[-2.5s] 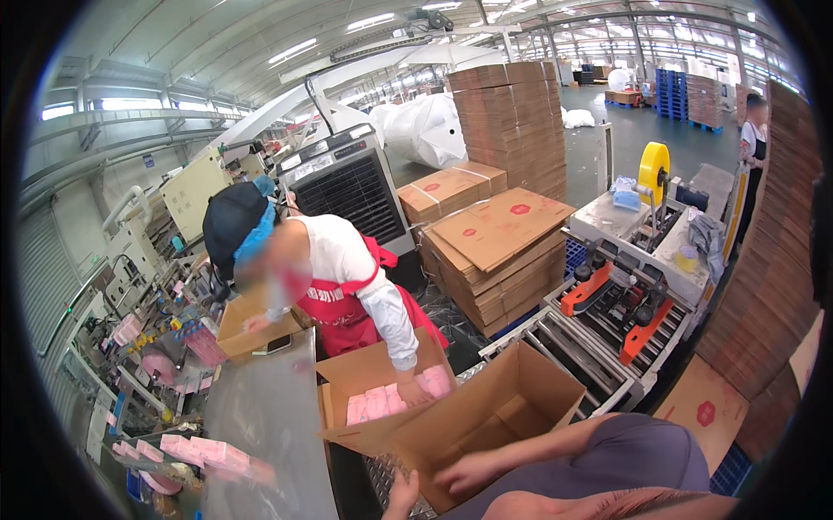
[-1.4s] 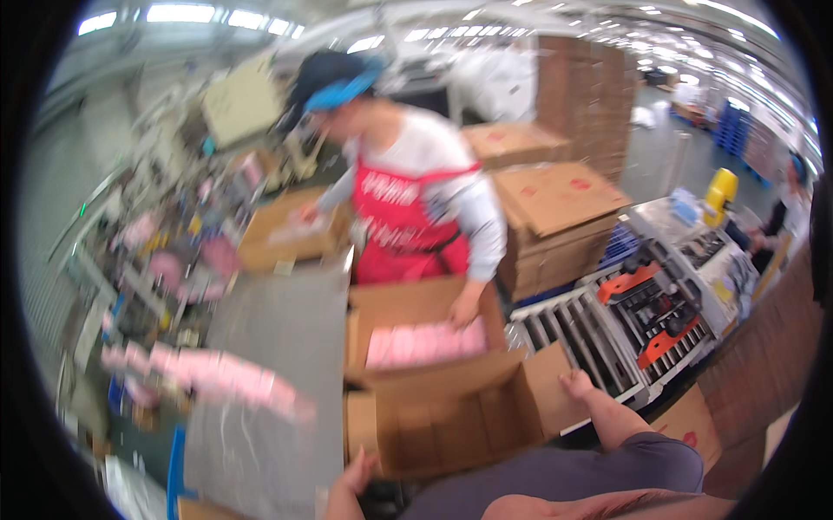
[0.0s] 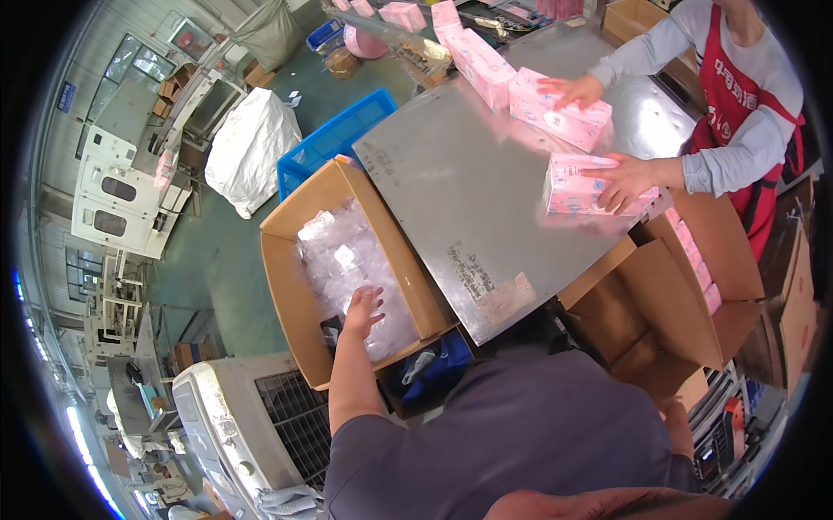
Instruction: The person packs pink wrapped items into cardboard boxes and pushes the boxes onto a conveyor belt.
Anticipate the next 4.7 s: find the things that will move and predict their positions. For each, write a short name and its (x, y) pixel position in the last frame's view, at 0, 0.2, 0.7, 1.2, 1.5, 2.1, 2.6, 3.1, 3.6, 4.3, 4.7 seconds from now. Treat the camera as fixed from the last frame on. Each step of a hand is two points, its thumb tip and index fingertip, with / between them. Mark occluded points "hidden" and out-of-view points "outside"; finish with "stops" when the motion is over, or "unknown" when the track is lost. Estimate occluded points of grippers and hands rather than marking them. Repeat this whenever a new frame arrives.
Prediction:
brown cardboard box: (638, 325) (635, 320) (644, 327) (655, 348) (654, 343) (633, 291) stops
small clear plastic piece: hidden hidden hidden hidden hidden hidden hidden (362, 290) (384, 276) (501, 284) (495, 291)
left hand: (370, 294)/(372, 289) (358, 300)/(365, 293) (510, 261)/(515, 249) (608, 316)/(611, 293) (457, 283)/(440, 256) (414, 283)/(395, 271) (365, 287)/(362, 282) (357, 287)/(361, 283) (381, 280)/(384, 274) (498, 291)/(495, 278) (475, 288)/(475, 287)
right hand: (649, 402)/(674, 395) (649, 401)/(676, 392) (642, 392)/(651, 396) (634, 402)/(652, 397) (648, 396)/(658, 387) (658, 395)/(662, 391) (647, 333)/(651, 323) (625, 315)/(623, 303) (618, 312)/(615, 300) (516, 278)/(502, 265) (507, 290)/(493, 273)

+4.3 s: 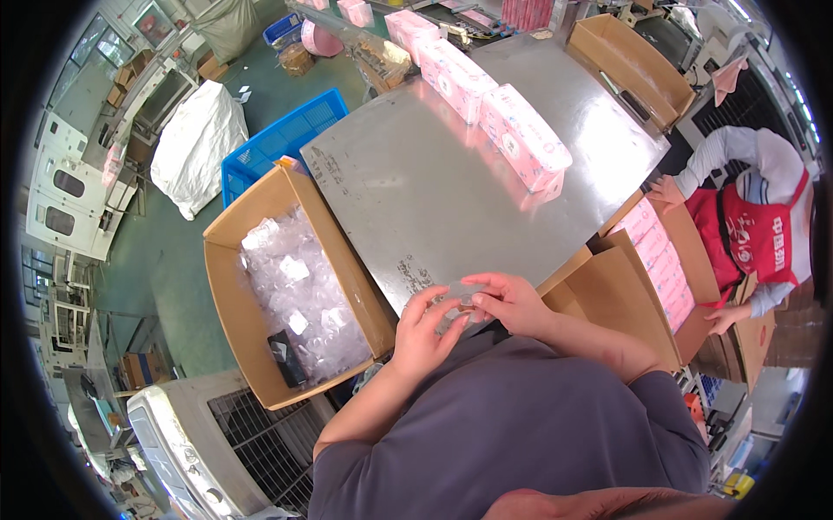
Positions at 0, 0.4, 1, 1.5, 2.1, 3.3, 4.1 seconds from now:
row of pink wrapped packs: (482, 104) (482, 104) (482, 104) (482, 104) (508, 100) (519, 75) (498, 115)
small clear plastic piece: (461, 304) (454, 311) (404, 290) (272, 315) hidden hidden hidden
left hand: (459, 311)/(456, 299) (434, 308)/(434, 307) (377, 312)/(383, 312) (267, 313)/(271, 310) (218, 284)/(224, 285) (540, 141)/(542, 117) (454, 215)/(448, 187)
right hand: (476, 297)/(461, 284) (468, 310)/(452, 292) (472, 310)/(458, 283) (534, 266)/(532, 244) (564, 200)/(587, 161) (567, 152)/(594, 140) (550, 198)/(571, 163)

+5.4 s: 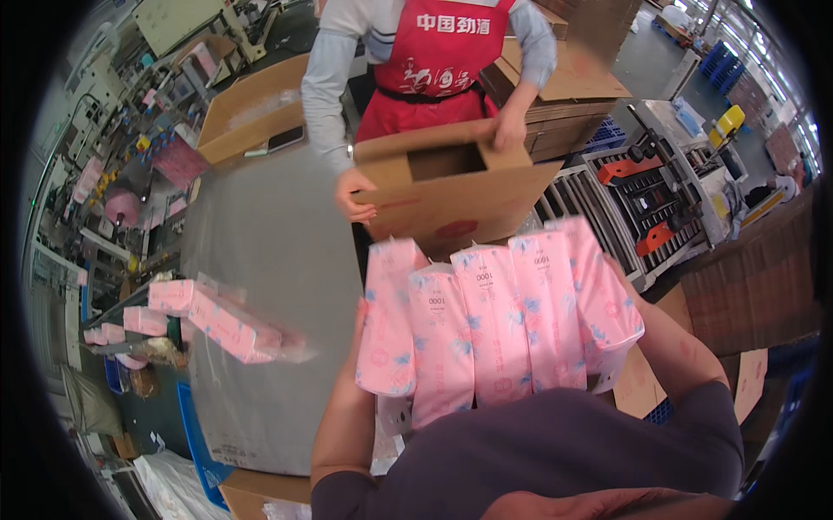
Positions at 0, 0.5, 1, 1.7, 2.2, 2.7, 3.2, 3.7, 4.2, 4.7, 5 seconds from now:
row of pink wrapped packs: (495, 318) (463, 314) (465, 329) (451, 328) (467, 329) stops
row of pink wrapped packs: hidden hidden (211, 327) (211, 327) (198, 322) (237, 299) (249, 295) (253, 302) (283, 364) (298, 375) (313, 377)
right hand: (594, 255)/(563, 262) (522, 264)/(512, 265) (494, 328)/(470, 298) (500, 350)/(476, 334) (379, 327)/(365, 311) (316, 333)/(304, 295) (297, 301)/(279, 269) (282, 297)/(265, 270) (333, 359)/(310, 331) (336, 363)/(309, 337) (341, 330)/(326, 304)

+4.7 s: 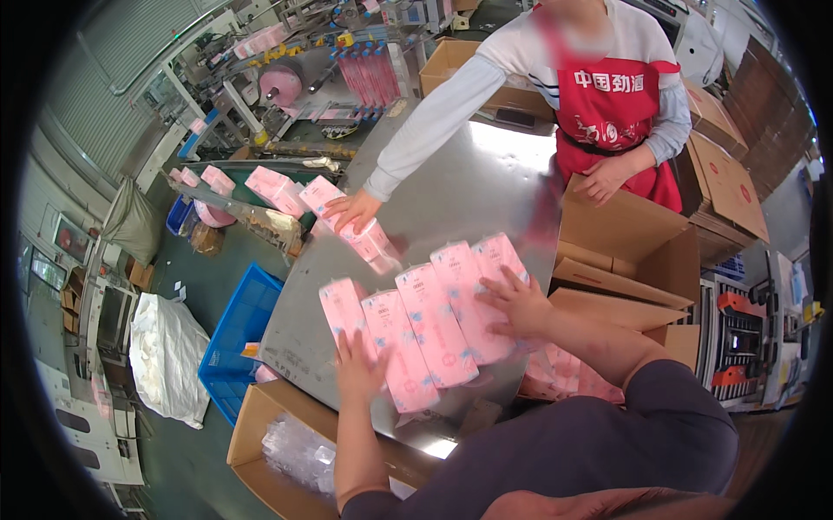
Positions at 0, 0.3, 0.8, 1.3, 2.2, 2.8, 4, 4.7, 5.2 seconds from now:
brown cardboard box: (603, 351) (603, 351) (603, 351) (603, 351) (603, 351) (603, 351) (657, 359) (671, 367) (754, 329)
row of pink wrapped packs: (429, 325) (444, 335) (455, 336) (648, 372) (630, 368) (615, 368) (636, 358) hidden hidden
left hand: (386, 358)/(355, 335) (348, 379)/(353, 368) (347, 346)/(376, 335) (532, 315)/(548, 329) (587, 408)/(605, 377) (573, 403)/(589, 371) (601, 401)/(610, 364) (578, 365)/(565, 349) (690, 324)/(678, 309)
right hand: (492, 334)/(480, 298) (519, 308)/(514, 278) (534, 280)/(512, 281) (725, 318)/(701, 321) (653, 407)/(651, 376) (635, 408)/(631, 386) (656, 371)/(662, 351) (655, 382)/(663, 363) (726, 337)/(731, 327)

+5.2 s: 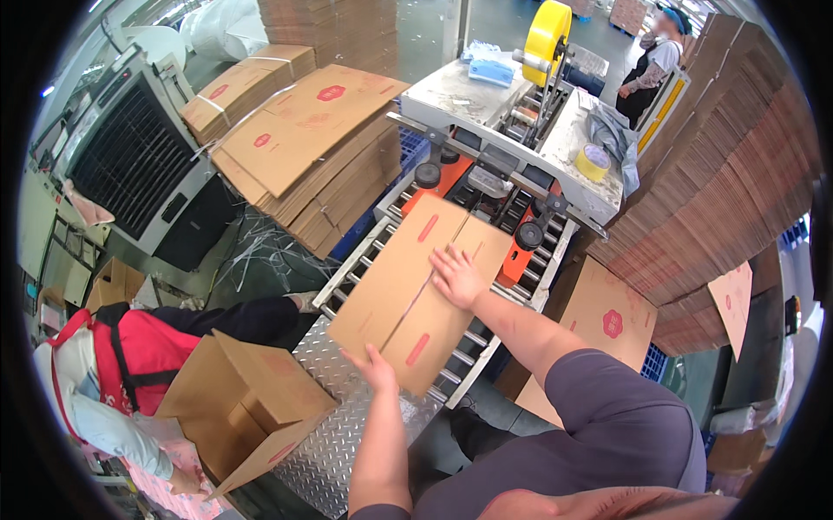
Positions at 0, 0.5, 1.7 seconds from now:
brown cardboard box: (419, 291) (495, 225) (495, 225)
flattened cardboard box: (599, 331) (599, 331) (641, 355)
left hand: (367, 348)/(341, 352) (400, 379)/(393, 377) (361, 491)/(350, 479)
right hand: (433, 280)/(431, 257) (492, 317)/(494, 295) (635, 391)/(638, 392)

